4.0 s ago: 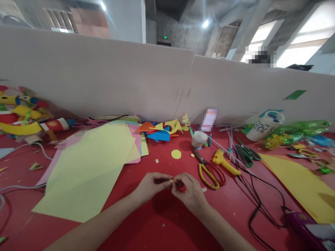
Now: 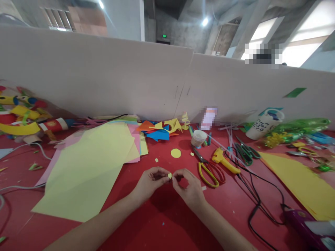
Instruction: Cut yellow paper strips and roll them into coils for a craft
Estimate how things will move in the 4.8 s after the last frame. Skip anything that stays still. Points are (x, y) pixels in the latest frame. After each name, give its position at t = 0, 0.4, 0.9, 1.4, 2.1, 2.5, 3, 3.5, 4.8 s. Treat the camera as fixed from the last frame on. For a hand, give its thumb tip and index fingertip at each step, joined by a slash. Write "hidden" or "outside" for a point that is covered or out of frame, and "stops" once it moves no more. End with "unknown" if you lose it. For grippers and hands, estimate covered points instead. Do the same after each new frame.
small yellow paper star: (170, 176) (170, 175) (170, 178) (170, 176) (168, 174) (169, 177) (170, 180) (169, 177) (170, 182)
left hand: (170, 179)/(170, 176) (171, 178)/(169, 175) (171, 181)/(170, 179) (170, 179)/(169, 177) (169, 179)/(169, 173) (169, 180)/(170, 175) (170, 182)/(173, 179) (169, 181)/(170, 176) (168, 185)/(168, 186)

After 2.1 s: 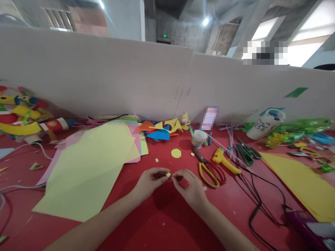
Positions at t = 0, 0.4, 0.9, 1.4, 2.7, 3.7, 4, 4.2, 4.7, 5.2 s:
small yellow paper star: (169, 174) (170, 177) (170, 180) (169, 177) (170, 183) (171, 180) (169, 180) (169, 180) (169, 179) (171, 181)
left hand: (169, 179)/(169, 173) (170, 180)/(171, 175) (170, 182)/(173, 179) (169, 181)/(170, 176) (168, 185)/(168, 186) (171, 183)/(170, 179) (170, 183)/(169, 179) (170, 184)/(171, 179) (169, 184)/(168, 179) (168, 183)/(170, 182)
right hand: (175, 178)/(173, 178) (175, 179)/(172, 179) (176, 181)/(174, 184) (175, 180)/(173, 180) (174, 183)/(172, 183) (173, 179)/(174, 180) (173, 180)/(172, 180) (173, 181)/(172, 180) (174, 182)/(172, 181) (176, 185)/(174, 185)

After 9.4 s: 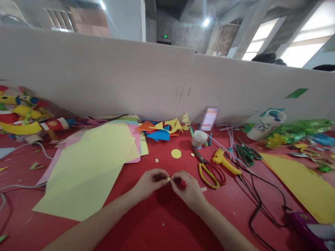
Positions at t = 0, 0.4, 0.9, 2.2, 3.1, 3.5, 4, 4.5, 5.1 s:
small yellow paper star: (169, 179) (169, 179) (169, 183) (162, 149) stops
small pale yellow paper rectangle: (144, 146) (144, 146) (144, 146) (144, 146) (144, 146) (144, 146) (152, 155) (154, 155) (141, 152)
large pale yellow paper sheet: (87, 172) (87, 172) (87, 172) (87, 172) (71, 134) (37, 162) stops
large pale yellow paper sheet: (132, 151) (132, 151) (132, 151) (132, 151) (132, 151) (98, 157) (91, 155) stops
left hand: (170, 182)/(170, 180) (169, 181)/(170, 177) (170, 186)/(170, 183) (144, 162)/(143, 152) (81, 140)/(79, 122) (112, 148)/(113, 146) (161, 174)/(163, 172) (159, 168)/(159, 168) (149, 158)/(149, 157)
right hand: (174, 181)/(172, 182) (175, 179)/(173, 178) (174, 184)/(172, 184) (169, 161)/(166, 161) (166, 163)/(162, 164) (165, 163)/(162, 165) (162, 158)/(159, 161) (164, 156)/(162, 158) (161, 159)/(160, 163)

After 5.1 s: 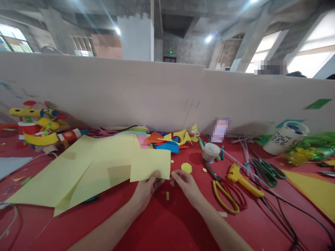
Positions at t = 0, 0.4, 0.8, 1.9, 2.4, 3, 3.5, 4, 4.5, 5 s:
left hand: (159, 172)/(159, 170) (164, 175)/(163, 169) (162, 174)/(161, 172) (163, 175)/(163, 173) (161, 174)/(163, 174) (163, 176)/(164, 176) (164, 177)/(165, 176) (161, 174)/(163, 175) (162, 176)/(164, 177) (162, 177)/(162, 176)

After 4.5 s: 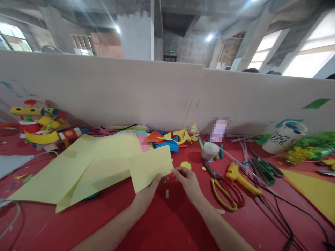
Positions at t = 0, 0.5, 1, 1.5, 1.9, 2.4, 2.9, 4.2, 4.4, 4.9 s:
left hand: (162, 175)/(164, 175) (161, 175)/(162, 175) (162, 175)/(162, 173) (168, 179)/(166, 174) (166, 178)/(165, 172) (167, 179)/(166, 174) (169, 180)/(167, 178) (167, 178)/(164, 188) (166, 178)/(164, 188) (169, 180)/(167, 186)
right hand: (173, 170)/(173, 174) (173, 171)/(172, 173) (174, 169)/(178, 176) (167, 175)/(172, 182) (167, 176)/(168, 178) (167, 176)/(171, 181) (168, 175)/(172, 181) stops

